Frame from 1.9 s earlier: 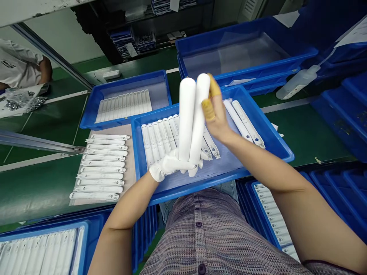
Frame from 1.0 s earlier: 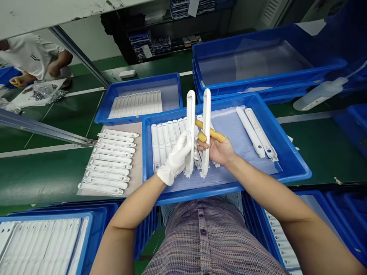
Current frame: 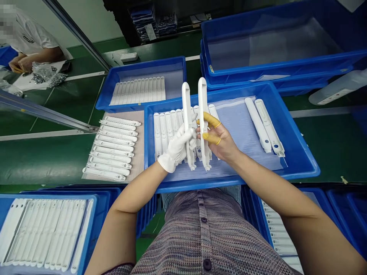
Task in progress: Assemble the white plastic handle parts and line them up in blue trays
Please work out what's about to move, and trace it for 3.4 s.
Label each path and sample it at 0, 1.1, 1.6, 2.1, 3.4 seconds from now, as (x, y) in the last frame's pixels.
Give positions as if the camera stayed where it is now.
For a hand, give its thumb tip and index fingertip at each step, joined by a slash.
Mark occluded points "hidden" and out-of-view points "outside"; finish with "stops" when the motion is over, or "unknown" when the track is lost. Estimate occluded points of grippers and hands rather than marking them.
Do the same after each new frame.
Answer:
white plastic handle: (188, 126) (202, 150) (231, 131) (233, 129) (233, 129)
white plastic handle: (204, 125) (227, 131) (222, 130) stops
white plastic handle: (258, 125) (258, 125) (258, 125) (258, 125) (194, 128)
left hand: (195, 127)/(197, 127) (209, 139)/(204, 127) (226, 129)/(223, 123) (235, 136)/(231, 121) (196, 128)/(200, 116)
right hand: (200, 135)/(200, 114) (229, 127)/(224, 120) (232, 138)/(227, 120) (246, 126)/(242, 120) (268, 121)/(268, 117)

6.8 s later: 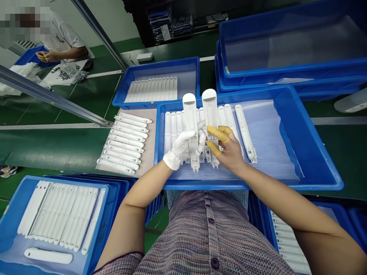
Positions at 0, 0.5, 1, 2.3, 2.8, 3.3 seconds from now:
white plastic handle: (192, 131) (195, 149) (209, 155) (258, 130) (262, 134) (262, 134)
white plastic handle: (212, 128) (258, 133) (249, 133) hidden (253, 135) (253, 135)
left hand: (195, 130)/(201, 137) (202, 127)/(198, 131) (213, 135)/(206, 136) (257, 159)/(258, 140) (174, 130)/(178, 121) (176, 130)/(180, 114)
right hand: (209, 142)/(204, 128) (254, 129)/(251, 118) (247, 129)/(244, 123) (262, 139)/(262, 140) (277, 129)/(281, 132) (305, 125)/(302, 121)

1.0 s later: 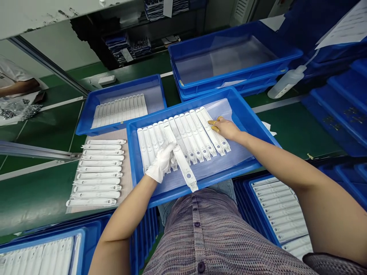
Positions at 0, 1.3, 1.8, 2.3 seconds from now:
white plastic handle: (181, 159) (220, 126) (223, 128) (223, 128)
left hand: (180, 141)/(177, 142) (225, 151)/(222, 134) (148, 144)/(150, 135) (150, 144)/(151, 127)
right hand: (212, 127)/(209, 122) (226, 132)/(226, 133) (233, 121)/(236, 123) (250, 113)/(248, 111)

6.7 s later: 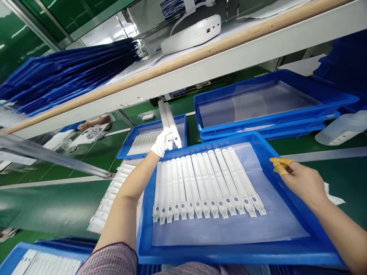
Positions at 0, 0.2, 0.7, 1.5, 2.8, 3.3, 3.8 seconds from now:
white plastic handle: hidden (179, 144) (189, 164) (215, 191) hidden hidden hidden
white plastic handle: (185, 147) (189, 149) (212, 172) (244, 175) hidden hidden hidden
blue plastic tray: (227, 199) (227, 199) (227, 199) (227, 199) (202, 211) outside hidden
right hand: (276, 166)/(275, 167) (253, 164)/(245, 159) (221, 207)/(209, 179) (241, 187)/(237, 176) (329, 236)/(317, 211) unknown

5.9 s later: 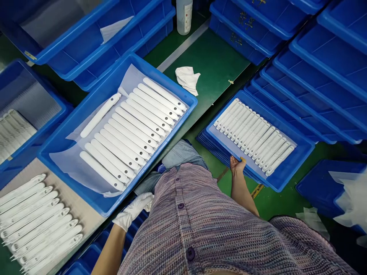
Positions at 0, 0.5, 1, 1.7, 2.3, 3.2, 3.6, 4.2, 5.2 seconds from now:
blue plastic tray: (120, 134) (120, 134) (120, 134) (120, 134) (117, 131) (115, 128) (111, 130) (100, 137) (100, 137)
white plastic handle: (102, 170) (102, 170) (102, 170) (102, 170) (102, 170) (102, 170) (102, 168) (20, 209) (11, 201)
white plastic handle: (107, 163) (107, 163) (107, 163) (107, 163) (107, 163) (107, 163) (110, 163) (27, 196) (24, 177)
crumpled white cloth: (188, 79) (188, 79) (188, 79) (188, 79) (178, 73) (180, 77) stops

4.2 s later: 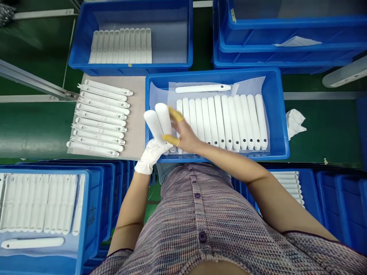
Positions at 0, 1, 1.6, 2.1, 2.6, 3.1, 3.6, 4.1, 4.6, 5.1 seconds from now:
white plastic handle: (156, 130) (176, 129) (174, 134) (157, 135) (155, 128) (154, 124) stops
white plastic handle: (166, 125) (196, 121) (188, 128) (180, 122) (174, 130) (162, 119) stops
white plastic handle: (180, 115) (180, 115) (180, 115) (180, 115) (180, 115) (180, 115) (178, 127) (177, 125) (174, 122) (173, 124)
white plastic handle: (186, 115) (186, 115) (186, 115) (186, 115) (186, 115) (186, 115) (186, 129) (193, 114) (192, 120) (190, 116)
right hand: (162, 133)/(158, 114) (196, 117)/(195, 113) (190, 130)/(188, 115) (190, 133)/(185, 119) (179, 126)/(176, 113) (174, 109)/(171, 106) (172, 89)/(175, 95) (190, 119)/(188, 111) (193, 115)/(186, 112) (193, 116)/(188, 110)

